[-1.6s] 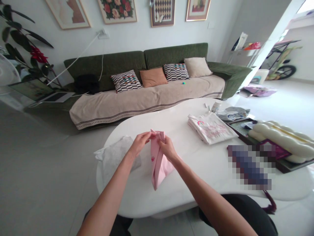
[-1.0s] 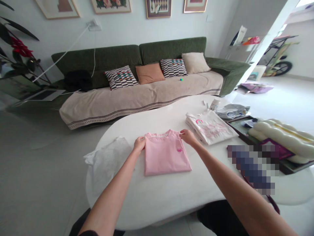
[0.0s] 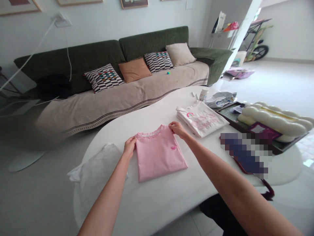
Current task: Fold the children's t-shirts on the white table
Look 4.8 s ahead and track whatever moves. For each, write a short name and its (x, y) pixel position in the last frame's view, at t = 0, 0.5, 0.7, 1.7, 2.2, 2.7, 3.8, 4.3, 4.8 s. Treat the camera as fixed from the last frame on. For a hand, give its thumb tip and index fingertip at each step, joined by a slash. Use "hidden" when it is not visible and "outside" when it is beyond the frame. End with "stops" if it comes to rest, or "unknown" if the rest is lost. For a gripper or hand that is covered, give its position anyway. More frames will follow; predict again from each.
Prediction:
pink t-shirt: (159, 153) (160, 153) (160, 154) (159, 155) (159, 155) (163, 169) (197, 103) (204, 117) (204, 116)
left hand: (140, 137)/(139, 137) (140, 138)/(139, 137) (140, 138)/(139, 138) (157, 149)/(149, 138) (160, 170)/(154, 154) (153, 195)/(143, 178) (181, 108)/(180, 102) (201, 132)/(192, 127) (202, 134)/(193, 130)
right hand: (170, 127)/(169, 127) (170, 128)/(168, 127) (171, 130)/(169, 129) (159, 146)/(162, 133) (166, 173)/(168, 155) (186, 188)/(186, 167) (218, 99)/(215, 96) (227, 118)/(224, 116) (216, 119)/(215, 112)

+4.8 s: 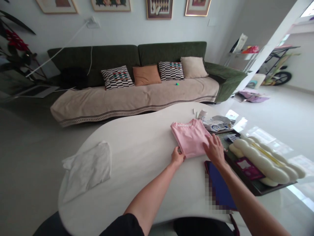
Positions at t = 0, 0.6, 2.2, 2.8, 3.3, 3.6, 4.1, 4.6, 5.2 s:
white t-shirt with ruched sides: (88, 168) (88, 168) (133, 163) (141, 142) (144, 164) (144, 176) stops
left hand: (187, 155)/(181, 148) (97, 183)/(95, 172) (85, 144)/(76, 146) (83, 178)/(82, 181) (84, 230)/(102, 216) outside/(98, 230) (121, 177)/(121, 164) (120, 154)/(123, 147) unknown
right hand: (204, 144)/(205, 136) (173, 170)/(173, 159) (152, 134)/(160, 136) (164, 175)/(162, 175) (174, 207)/(166, 202) (178, 223)/(169, 215) (151, 186)/(153, 171) (152, 152)/(150, 149) (151, 141)/(156, 133)

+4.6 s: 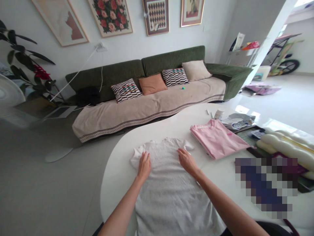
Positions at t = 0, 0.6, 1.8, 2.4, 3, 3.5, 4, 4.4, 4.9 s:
white t-shirt with ruched sides: (169, 187) (169, 187) (171, 174) (172, 173) (166, 172) (169, 170) (171, 170) (172, 176) (173, 185)
right hand: (180, 157)/(177, 154) (174, 146)/(177, 138) unknown

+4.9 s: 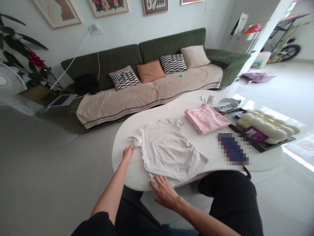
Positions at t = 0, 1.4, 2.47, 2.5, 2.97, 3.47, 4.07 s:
white t-shirt with ruched sides: (168, 151) (175, 151) (173, 154) (173, 154) (175, 151) (166, 152) (165, 155)
right hand: (156, 201)/(152, 183) (173, 172)/(174, 171) (182, 167)/(178, 158) (186, 163)/(183, 155) (200, 154)/(200, 155) (191, 172)/(179, 163) (182, 168)/(175, 160)

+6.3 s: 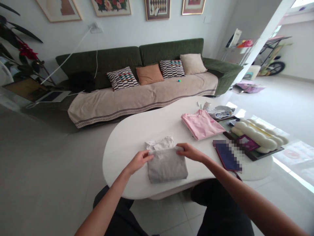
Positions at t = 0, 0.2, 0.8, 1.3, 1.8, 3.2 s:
white t-shirt with ruched sides: (166, 161) (164, 159) (162, 158) (162, 158) (167, 170) (193, 124)
left hand: (154, 157)/(156, 157) (151, 146)/(151, 147) (159, 149)/(158, 140) (160, 151)/(158, 144) (143, 177)/(142, 173) (181, 122)/(180, 122)
right hand: (179, 153)/(178, 153) (171, 143)/(169, 141) (164, 149)/(163, 142) (161, 156)/(161, 146) (169, 195)/(159, 181) (205, 116)/(204, 116)

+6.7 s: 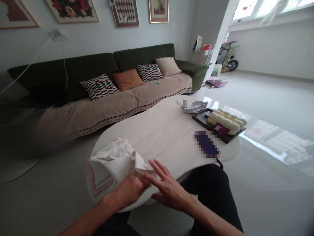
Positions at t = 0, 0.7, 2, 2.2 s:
white t-shirt with blue cartoon print: (122, 161) (150, 116) (163, 153) (163, 153)
left hand: (144, 182)/(145, 184) (107, 109)/(107, 108) (147, 140)/(144, 136) (147, 139)/(142, 134)
right hand: (156, 199)/(148, 180) (180, 92)/(175, 91) (174, 136)/(171, 131) (175, 135)/(175, 130)

